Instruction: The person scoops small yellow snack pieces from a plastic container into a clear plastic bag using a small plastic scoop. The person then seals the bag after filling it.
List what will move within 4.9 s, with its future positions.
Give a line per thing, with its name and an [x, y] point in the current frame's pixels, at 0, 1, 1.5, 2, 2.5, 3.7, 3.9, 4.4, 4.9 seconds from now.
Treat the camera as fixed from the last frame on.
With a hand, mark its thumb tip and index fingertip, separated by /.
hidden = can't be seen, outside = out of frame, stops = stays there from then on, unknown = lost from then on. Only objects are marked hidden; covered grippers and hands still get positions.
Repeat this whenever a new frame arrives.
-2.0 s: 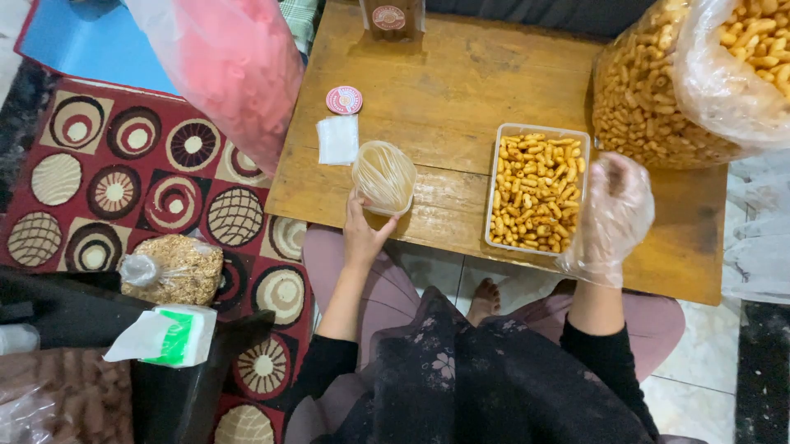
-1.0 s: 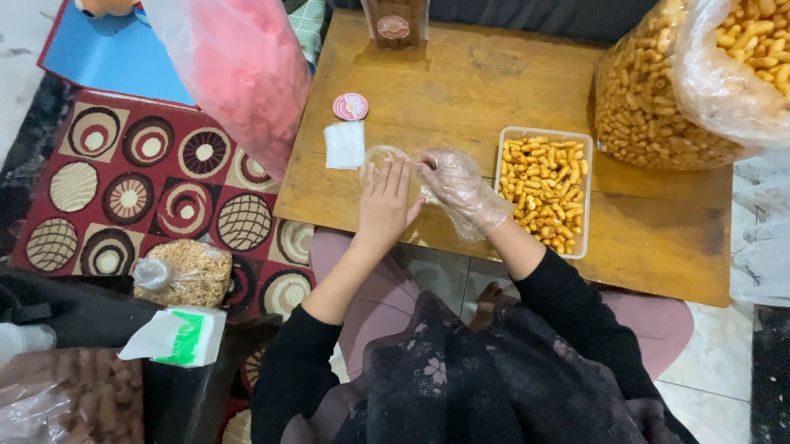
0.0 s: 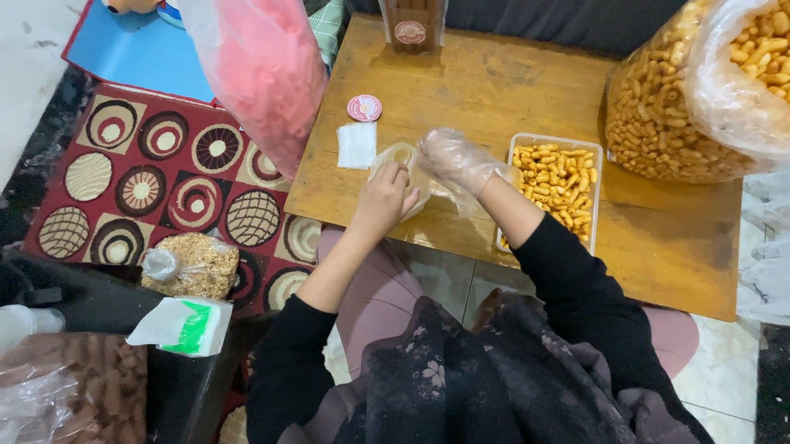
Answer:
small plastic tub of folded clear bags: [401, 176] [428, 190] [438, 184] [453, 185] [384, 176] [348, 165] stops
clear plastic zip bag: hidden hidden hidden [530, 124] [591, 137] [502, 142] [468, 185] [471, 157] [488, 168]
left hand: [417, 190]/[403, 188] [432, 189]/[430, 190] [452, 194]/[449, 188] [467, 197]/[467, 185] [392, 185]/[390, 185] [524, 203]/[521, 201] [530, 213]/[519, 211] [526, 197]/[512, 201] [548, 225]/[533, 225]
right hand: [425, 154]/[434, 154] [450, 185]/[459, 194] [466, 203]/[472, 206] [565, 157]/[551, 175] [610, 186]/[595, 198] [527, 195]/[538, 173] [532, 191]/[530, 177] [525, 194]/[516, 185] [531, 187]/[515, 164]

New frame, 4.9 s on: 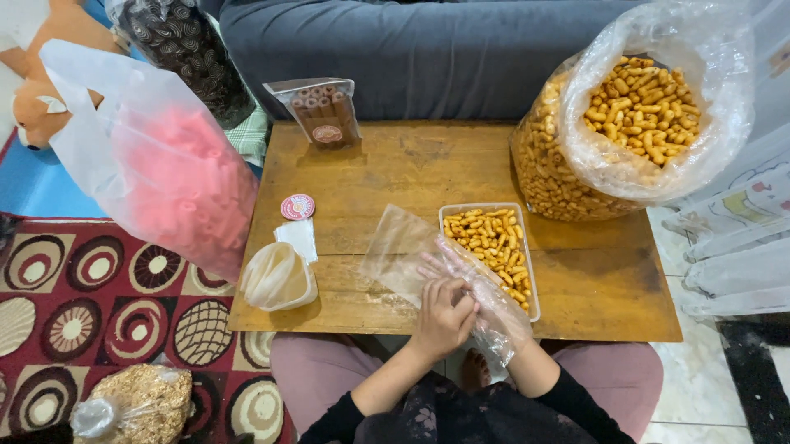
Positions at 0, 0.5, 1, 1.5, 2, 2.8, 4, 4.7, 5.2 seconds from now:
clear plastic zip bag: [413, 259] [414, 269] [418, 248] [424, 257] [438, 265] [431, 260] [458, 257] [440, 259] [441, 258]
left hand: [479, 307]/[467, 308] [458, 332]/[497, 288] [457, 292]/[461, 229] [444, 294]/[408, 232] [462, 305]/[430, 241] [450, 295]/[418, 236] [475, 291]/[446, 229] [460, 292]/[428, 229] [461, 295]/[430, 231]
right hand: [458, 268]/[440, 246] [448, 265]/[432, 241] [444, 283]/[433, 261] [501, 237]/[496, 223] [465, 263]/[462, 249] [479, 245]/[473, 238] [471, 238]/[453, 230] [479, 258]/[477, 244] [480, 239]/[482, 240]

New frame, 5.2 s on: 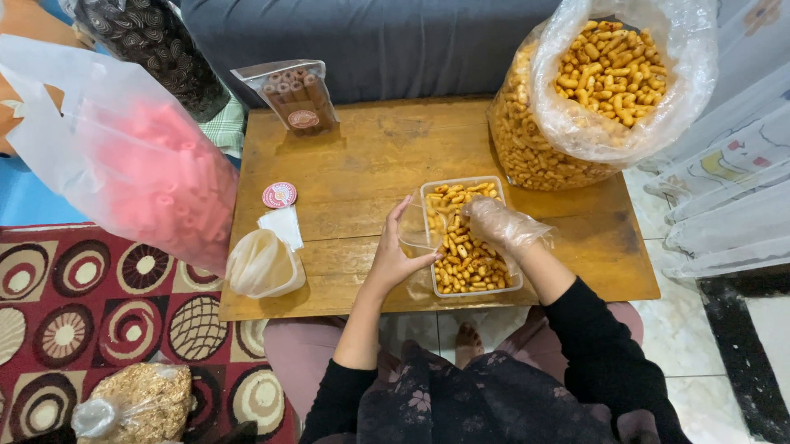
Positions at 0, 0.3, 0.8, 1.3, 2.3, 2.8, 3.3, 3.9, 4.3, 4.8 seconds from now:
right hand: [460, 209]/[464, 211] [478, 201]/[471, 187] [465, 200]/[452, 189] [428, 253]/[433, 248] [458, 236]/[451, 228] [438, 221]/[424, 205] [427, 218]/[419, 211] [478, 269]/[463, 241] [465, 245]/[456, 235] [469, 212]/[458, 198]

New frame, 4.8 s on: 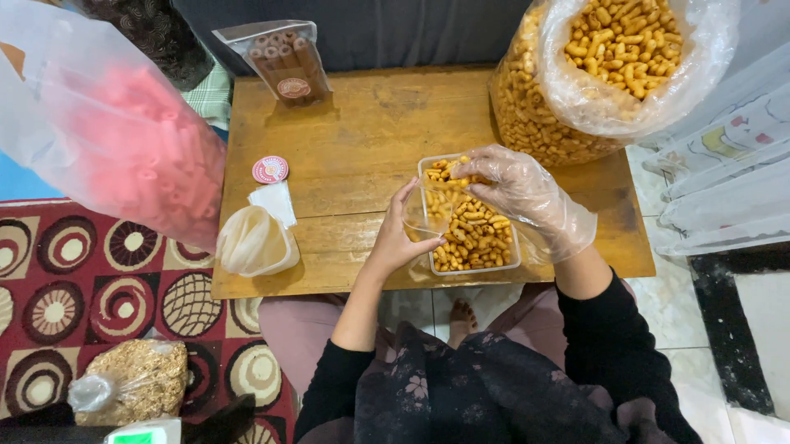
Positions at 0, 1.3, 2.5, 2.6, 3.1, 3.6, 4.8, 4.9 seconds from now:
clear plastic zip bag: [425, 210] [411, 205] [427, 205] [431, 201] [435, 203] [418, 192] [416, 199] [416, 198]
left hand: [444, 247]/[414, 184] [434, 233]/[391, 180] [444, 238]/[413, 174] [448, 236]/[419, 171] [454, 231]/[424, 165] [378, 198]/[382, 196] [382, 183]/[394, 190] [383, 183]/[393, 184]
right hand: [470, 188]/[459, 173] [475, 223]/[465, 192] [473, 183]/[466, 161] [456, 185]/[448, 165] [444, 191]/[440, 187] [421, 217]/[429, 196] [418, 224]/[417, 192] [415, 221]/[415, 195]

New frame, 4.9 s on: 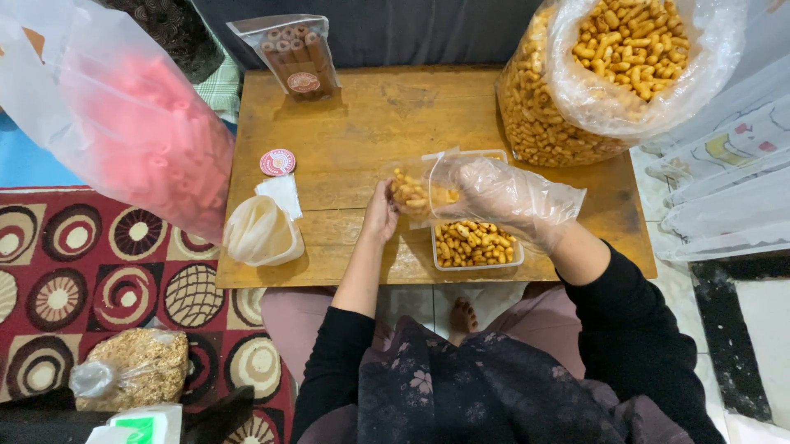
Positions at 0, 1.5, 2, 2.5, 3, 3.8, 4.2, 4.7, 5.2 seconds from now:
clear plastic zip bag: [423, 191] [423, 212] [421, 217] [425, 217] [428, 217] [425, 213] [425, 213] [415, 210] [424, 219]
left hand: [390, 177]/[400, 179] [442, 247]/[400, 180] [436, 252]/[403, 183] [437, 255]/[413, 189] [441, 252]/[418, 187] [441, 243]/[419, 177] [442, 245]/[414, 181] [427, 247]/[400, 191] [433, 253]/[408, 196]
right hand: [424, 210]/[424, 185] [433, 238]/[441, 211] [457, 229]/[451, 225] [459, 233]/[446, 236] [468, 223]/[459, 215] [430, 211]/[434, 198] [441, 196]/[417, 186] [463, 206]/[449, 197] [439, 255]/[444, 242]

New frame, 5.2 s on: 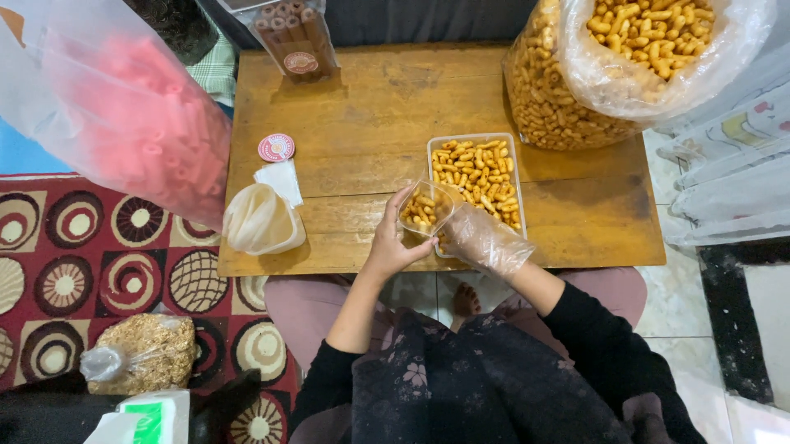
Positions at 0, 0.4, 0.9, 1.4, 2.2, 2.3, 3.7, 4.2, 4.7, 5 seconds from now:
clear plastic zip bag: [426, 210] [432, 229] [447, 249] [446, 233] [435, 229] [436, 231] [436, 231] [442, 217] [435, 214] [420, 206]
left hand: [435, 245]/[409, 186] [450, 267]/[427, 208] [463, 292]/[444, 237] [454, 274]/[431, 213] [448, 265]/[421, 207] [448, 270]/[423, 212] [446, 270]/[421, 211] [451, 253]/[426, 194] [449, 248]/[422, 188] [438, 242]/[404, 182]
right hand: [442, 245]/[447, 231] [436, 254]/[439, 241] [456, 219]/[451, 211] [479, 228]/[459, 217] [487, 194]/[479, 191] [492, 212]/[486, 201] [481, 214]/[468, 204] [472, 220]/[444, 207] [460, 214]/[427, 210] [477, 148]/[466, 145]

